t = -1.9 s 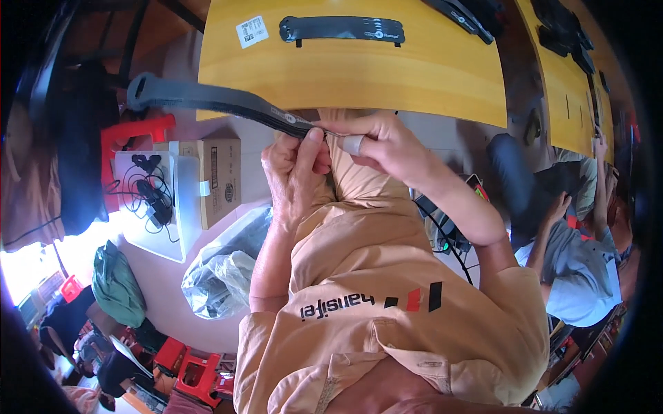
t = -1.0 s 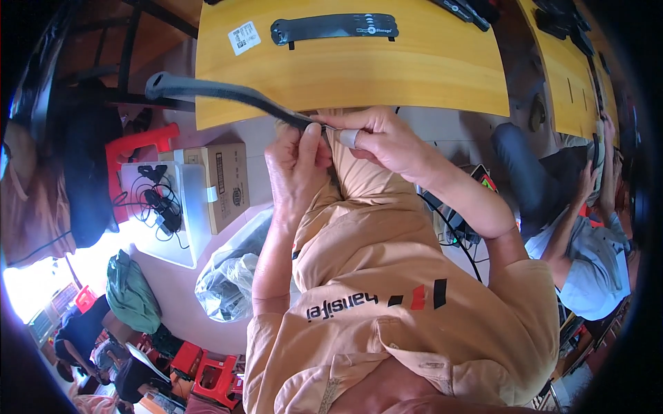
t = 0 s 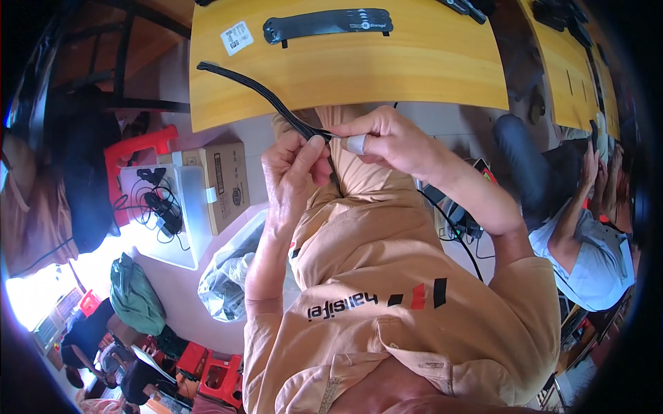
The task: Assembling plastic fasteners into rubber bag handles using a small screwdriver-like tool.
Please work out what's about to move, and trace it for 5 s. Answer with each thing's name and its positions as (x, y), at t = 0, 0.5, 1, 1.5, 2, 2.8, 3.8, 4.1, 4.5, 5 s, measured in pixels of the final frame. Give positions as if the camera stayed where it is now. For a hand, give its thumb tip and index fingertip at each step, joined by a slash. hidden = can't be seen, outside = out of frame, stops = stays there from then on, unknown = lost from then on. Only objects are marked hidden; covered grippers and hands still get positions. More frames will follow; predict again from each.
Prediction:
bundle of black straps: (267, 95) (293, 101) (326, 106) (329, 131) (341, 143) (179, 151) (204, 85) stops
single black strap with logo: hidden hidden hidden hidden hidden hidden (378, 137) (323, 146) (340, 124) (329, 60)
small orange-handled screwdriver: (342, 138) (355, 163) (364, 180) (385, 204) (373, 175) hidden (477, 142) (440, 143) (440, 125) (434, 56)
left hand: (317, 137)/(322, 154) (319, 166)/(325, 182) (343, 194)/(339, 204) (334, 178)/(340, 205) (341, 181)/(333, 210) (169, 205)/(176, 217) (335, 187)/(352, 196) (334, 130)/(358, 130) (321, 118)/(338, 111) (268, 68)/(268, 61)
right hand: (345, 143)/(323, 131) (341, 178)/(347, 166) (359, 199)/(369, 192) (360, 181)/(379, 188) (350, 194)/(377, 191) (495, 135)/(500, 140) (442, 142)/(441, 136) (418, 153)/(406, 139) (414, 121)/(408, 116) (405, 55)/(405, 52)

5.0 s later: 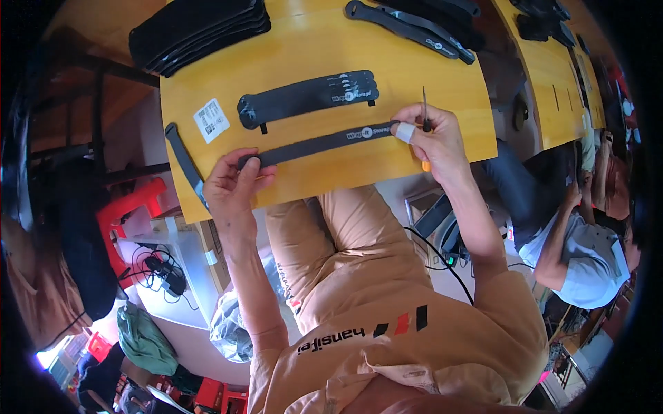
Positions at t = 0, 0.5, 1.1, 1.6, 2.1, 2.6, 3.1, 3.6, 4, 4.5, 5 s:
bundle of black straps: (187, 169) (187, 169) (187, 169) (187, 169) (187, 169) (187, 169) (187, 169) (187, 169) (187, 169) (187, 169) (205, 197)
single black strap with logo: (316, 146) (312, 111) (314, 109) (313, 109) (317, 109) (316, 108) (317, 109) (318, 107) (317, 108) (307, 108) (307, 108)
small orange-handled screwdriver: (426, 127) (411, 104) (408, 96) (410, 93) (406, 93) (404, 94) (404, 95) (403, 94) (395, 90) (401, 80) (410, 114)
left hand: (253, 160)/(252, 149) (249, 127)/(247, 121) (250, 123)/(244, 120) (253, 123)/(247, 121) (253, 124)/(245, 123) (249, 123)/(243, 123) (249, 123)/(245, 122) (250, 121)/(246, 120) (252, 118)/(242, 118) (220, 137)/(214, 137) (216, 201)/(218, 200)
right hand: (396, 129)/(395, 123) (385, 104)/(383, 101) (384, 100)/(384, 97) (388, 101)/(387, 96) (386, 101)/(385, 98) (384, 102)/(382, 98) (384, 102)/(383, 98) (384, 101)/(383, 96) (385, 97)/(384, 93) (391, 83)/(389, 83) (387, 109)/(381, 105)

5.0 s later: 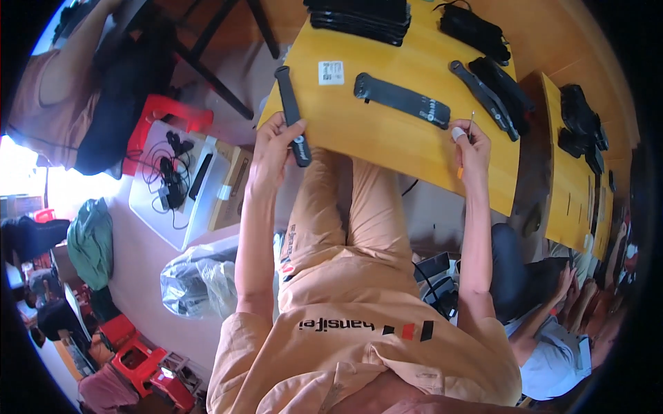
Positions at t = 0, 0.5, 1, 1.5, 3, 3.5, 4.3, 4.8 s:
bundle of black straps: (292, 116) (328, 148) (316, 154) (310, 149) (283, 169) (283, 156) (295, 134) (303, 122)
small orange-handled screwdriver: (466, 143) (394, 191) (381, 202) (379, 201) (376, 188) (370, 188) stops
left hand: (303, 121)/(301, 124) (347, 169)/(354, 163) (334, 169)/(347, 164) (344, 171)/(349, 162) (347, 177)/(340, 162) (346, 170)/(339, 157) (354, 180)/(353, 193) (358, 179)/(352, 196)
right hand: (452, 133)/(450, 128) (365, 194)/(361, 179) (387, 213)/(376, 175) (391, 212)/(371, 172) (377, 194)/(364, 166) (376, 198)/(361, 170) (373, 204)/(355, 178) (383, 206)/(357, 175)

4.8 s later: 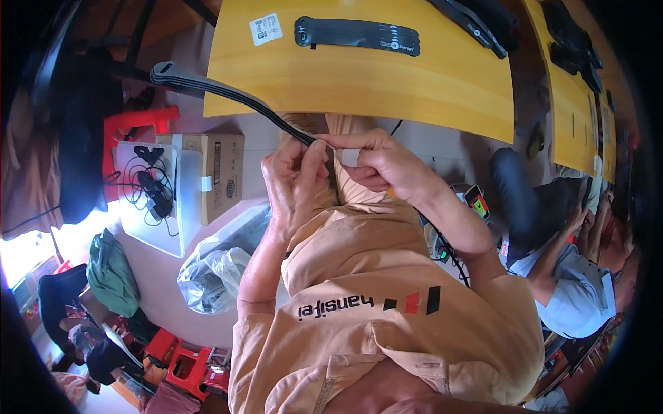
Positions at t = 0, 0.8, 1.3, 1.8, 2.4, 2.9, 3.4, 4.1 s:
bundle of black straps: (240, 97) (251, 96) (265, 103) (304, 105) (332, 140) (332, 130) (329, 159) (248, 250)
small orange-handled screwdriver: (340, 152) (335, 153) (335, 157) (356, 171) (378, 187) (368, 182) (364, 184) (444, 207)
left hand: (320, 141)/(319, 161) (319, 143)/(318, 164) (311, 143)/(311, 166) (327, 173)/(327, 195) (336, 209)/(331, 231) (338, 177)/(333, 201) (335, 201)/(338, 225) (198, 257)/(194, 265)
right hand: (358, 163)/(320, 136) (355, 163)/(322, 137) (345, 169)/(323, 151) (343, 192)/(345, 183) (359, 218)/(374, 224) (351, 194)/(364, 193) (349, 207)/(363, 214) (426, 194)/(431, 201)

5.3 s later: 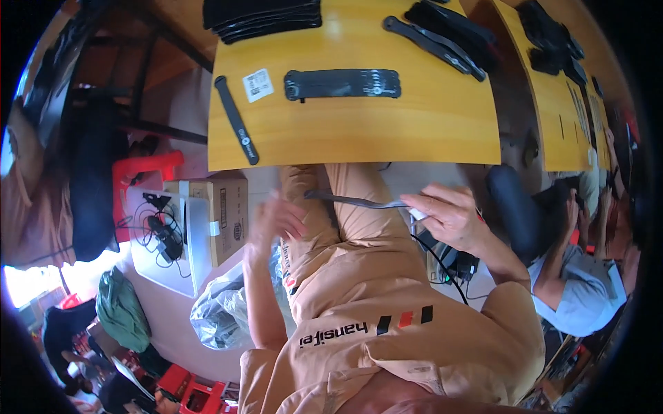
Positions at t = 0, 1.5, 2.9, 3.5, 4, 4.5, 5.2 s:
single black strap with logo: (359, 202) (344, 101) (343, 102) (345, 98) (343, 97) (343, 94) (340, 90)
small orange-handled screwdriver: hidden (428, 105) (421, 100) (420, 101) (418, 98) (417, 92) (422, 90)
left hand: (278, 191)/(302, 215) (281, 107)/(283, 100) unknown
right hand: (417, 210)/(406, 197) (406, 106)/(403, 105) (402, 102)/(401, 97) (401, 104)/(402, 99) (401, 102)/(402, 97) (402, 98)/(402, 94) (412, 86)/(409, 86)

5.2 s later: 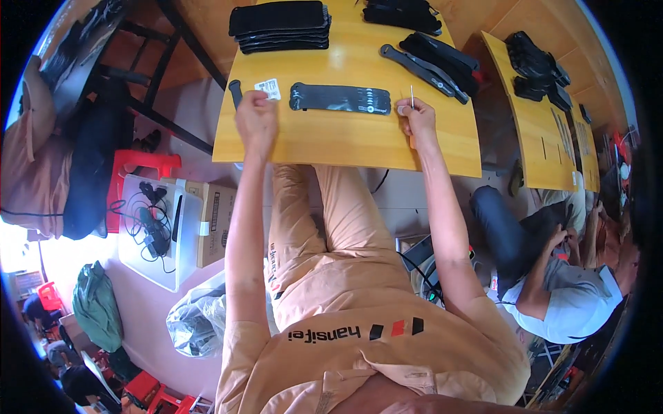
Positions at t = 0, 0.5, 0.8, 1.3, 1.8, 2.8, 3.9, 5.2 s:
bundle of black straps: (237, 98) (243, 114) (236, 126) (269, 178) (268, 190) (259, 182) (253, 180) (260, 176)
small orange-handled screwdriver: (412, 112) (405, 100) (412, 100) (359, 180) (349, 189) (328, 208) (333, 208) (333, 203)
left hand: (272, 100)/(265, 99) (251, 125)/(233, 127) (245, 135)/(239, 140) (283, 177)/(285, 169) (285, 190)/(296, 180) (281, 190)/(294, 176) (286, 191)/(293, 177) (297, 188)/(304, 181)
right hand: (403, 108)/(400, 107) (385, 106)/(399, 110) (391, 104)/(400, 111) (345, 182)/(336, 173) (336, 200)/(320, 181) (346, 215)/(312, 194) (348, 213)/(317, 193) (344, 207)/(321, 195)

